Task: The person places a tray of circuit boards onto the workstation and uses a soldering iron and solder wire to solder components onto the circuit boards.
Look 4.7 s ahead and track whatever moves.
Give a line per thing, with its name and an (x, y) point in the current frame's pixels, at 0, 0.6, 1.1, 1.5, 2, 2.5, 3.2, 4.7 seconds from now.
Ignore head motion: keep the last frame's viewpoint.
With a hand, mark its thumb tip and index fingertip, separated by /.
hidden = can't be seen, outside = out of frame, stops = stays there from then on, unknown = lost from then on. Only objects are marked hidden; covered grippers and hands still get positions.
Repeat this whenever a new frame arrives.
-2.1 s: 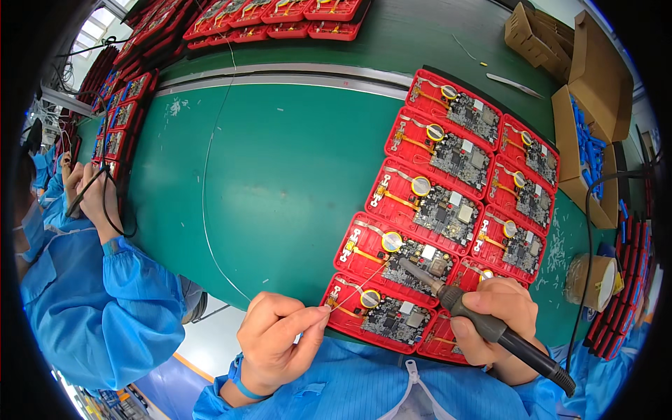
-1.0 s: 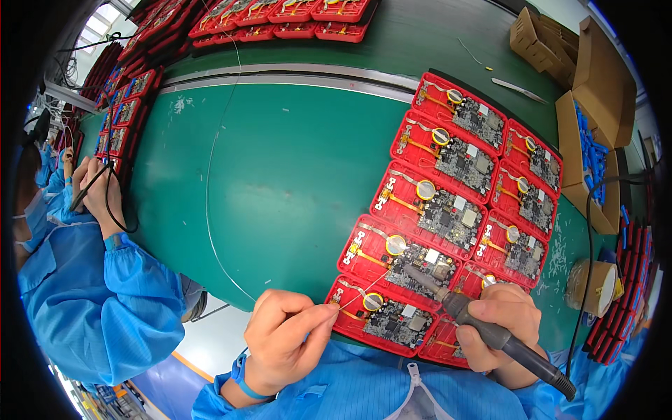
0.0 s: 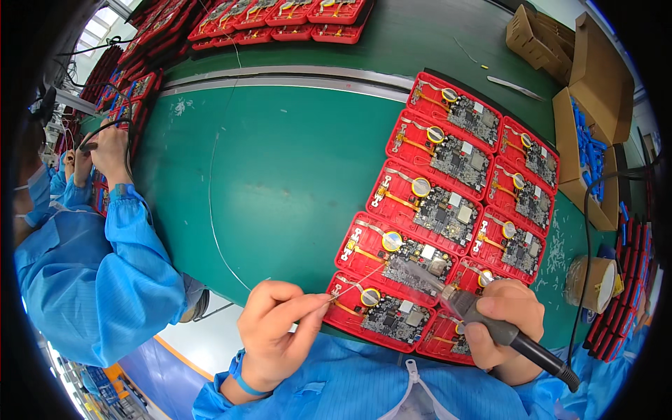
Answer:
black and gray soldering iron: (496, 327) (553, 284) (531, 263) (519, 265) (514, 266) (530, 268) (517, 270) (533, 265)
thin silver solder wire: (210, 210) (202, 197) (209, 157) (214, 153) (213, 156) (219, 156) (219, 159) (220, 147)
left hand: (321, 308)/(320, 296) (301, 277)/(298, 273) (351, 243)/(351, 237) (356, 245)/(358, 235) (363, 239)/(368, 231) (345, 246)/(353, 237) (360, 243)/(367, 231) (309, 239)/(313, 237)
right hand: (450, 327)/(476, 302) (514, 281)/(542, 253) (499, 254)/(515, 231) (479, 259)/(498, 233) (472, 260)/(494, 235) (489, 265)/(514, 237) (473, 266)/(496, 239) (494, 261)/(517, 235)

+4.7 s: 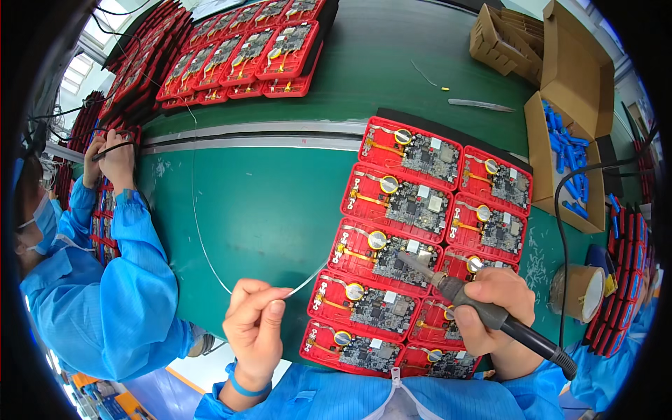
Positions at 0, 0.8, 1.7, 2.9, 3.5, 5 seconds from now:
black and gray soldering iron: (489, 312) (491, 253) (485, 250) (488, 253) (484, 253) (509, 193)
thin silver solder wire: (197, 227) (210, 188) (209, 187) (214, 189) (212, 190) (209, 129)
left hand: (284, 298)/(289, 295) (340, 236)/(341, 227) (343, 237)/(344, 229) (345, 235)/(345, 225) (353, 227)/(353, 219) (372, 169)/(367, 167)
right hand: (451, 309)/(470, 287) (450, 242)/(466, 225) (445, 243)/(460, 224) (447, 247)/(462, 225) (445, 246)/(459, 228) (467, 182)/(482, 165)

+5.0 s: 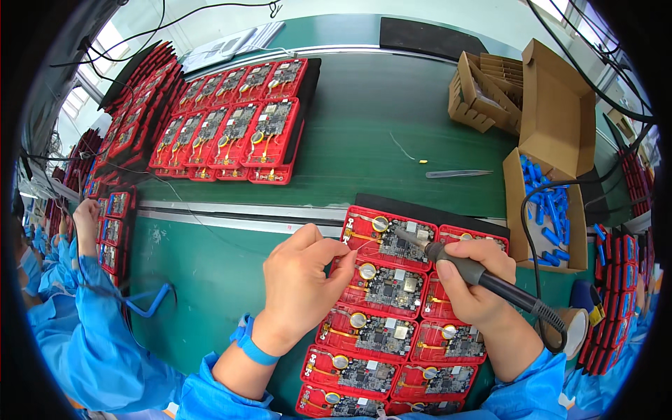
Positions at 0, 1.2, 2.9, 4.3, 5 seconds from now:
black and gray soldering iron: (476, 273) (462, 272) (465, 272) (474, 336) (557, 309)
thin silver solder wire: (200, 220) (214, 224) (220, 230) (196, 225) (232, 244)
left hand: (349, 255)/(345, 253) (356, 252)/(350, 253) (355, 258)/(354, 255) (397, 344)/(401, 338) (421, 296)/(431, 288)
right hand: (436, 265)/(449, 251) (426, 266)/(438, 251) (428, 267)/(439, 252) (423, 342)/(449, 319) (527, 313)/(546, 273)

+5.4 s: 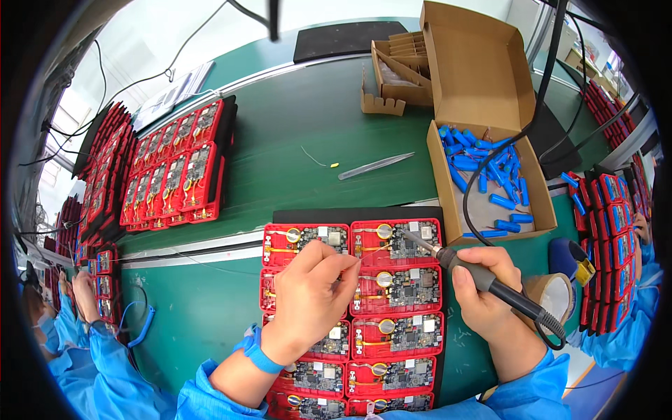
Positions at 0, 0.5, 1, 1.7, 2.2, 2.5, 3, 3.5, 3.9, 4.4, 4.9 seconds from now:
black and gray soldering iron: (485, 279) (472, 281) (468, 280) (473, 279) (466, 280) (477, 280) (473, 278) stops
thin silver solder wire: (194, 260) (201, 246) (204, 243) (212, 236) (215, 234) (219, 234) (216, 237) (219, 238) (221, 238) (219, 239) (216, 242)
left hand: (353, 267)/(352, 262) (358, 266)/(356, 264) (360, 266)/(358, 263) (366, 261)/(364, 262) (374, 256)/(365, 260) (365, 257)/(366, 252) (367, 261)/(367, 256) (371, 259)/(370, 256) (369, 268)/(370, 262) (370, 263)/(370, 257) (374, 255)/(376, 249)
right hand: (450, 271)/(464, 253) (439, 277)/(449, 259) (435, 275)/(445, 258) (440, 272)/(450, 255) (433, 274)/(443, 257) (444, 276)/(453, 257) (440, 273)/(449, 256) (436, 273)/(446, 256) (444, 277)/(454, 258) (440, 274)/(449, 257) (437, 278)/(447, 260)

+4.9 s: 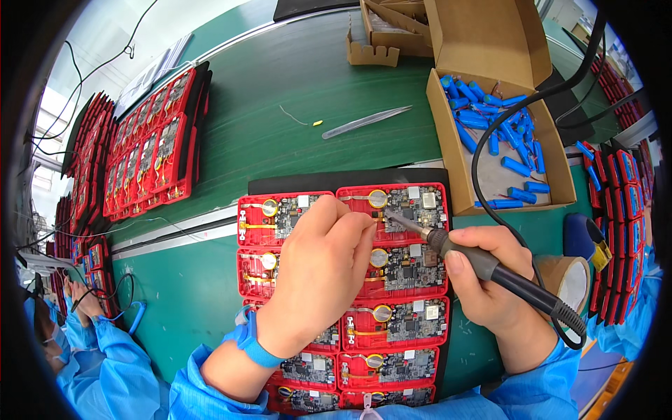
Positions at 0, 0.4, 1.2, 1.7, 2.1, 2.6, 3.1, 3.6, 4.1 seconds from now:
black and gray soldering iron: (485, 265) (513, 277) (491, 321) (482, 319) (480, 320) (497, 318) (491, 318) (486, 318) (482, 319)
thin silver solder wire: (176, 227) (167, 231) (173, 254) (179, 253) (181, 255) (182, 268) stops
left hand: (365, 229)/(367, 222) (319, 305)/(320, 299) (357, 302)/(355, 298) (358, 302)/(355, 300) (362, 296)/(364, 293) (345, 333)/(344, 327) (357, 304)/(353, 304) (359, 305)/(355, 305) (365, 298)/(361, 299)
right hand: (443, 260)/(456, 238) (474, 274)/(487, 249) (455, 319)/(468, 296) (447, 318)/(455, 296) (443, 317)/(453, 297) (459, 317)/(471, 291) (454, 315)/(465, 293) (449, 317)/(459, 296) (445, 317)/(454, 296)

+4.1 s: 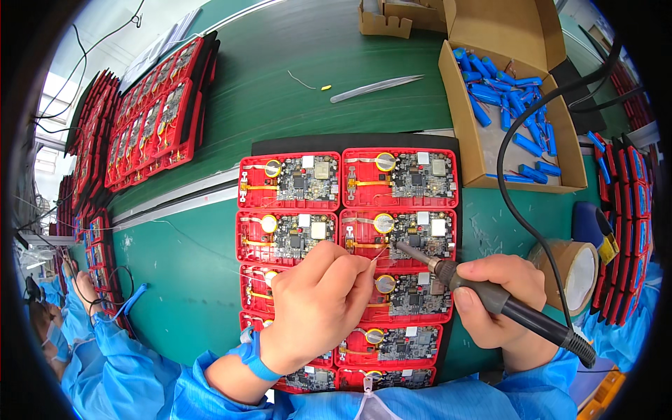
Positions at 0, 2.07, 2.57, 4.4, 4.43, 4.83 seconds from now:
black and gray soldering iron: (491, 296) (487, 347) (486, 346) (491, 350) (495, 350) (516, 350)
thin silver solder wire: (181, 231) (188, 286) (188, 289) (187, 294) (187, 295) (174, 321)
left hand: (367, 268)/(362, 269) (361, 329)/(359, 331) (366, 324)/(364, 321) (356, 326)/(361, 316) (349, 330)/(355, 319) (309, 385)/(307, 381)
right hand: (451, 292)/(463, 268) (451, 343)/(464, 325) (450, 342)/(462, 324) (455, 346)/(467, 330) (460, 347)/(472, 329) (481, 347)/(496, 328)

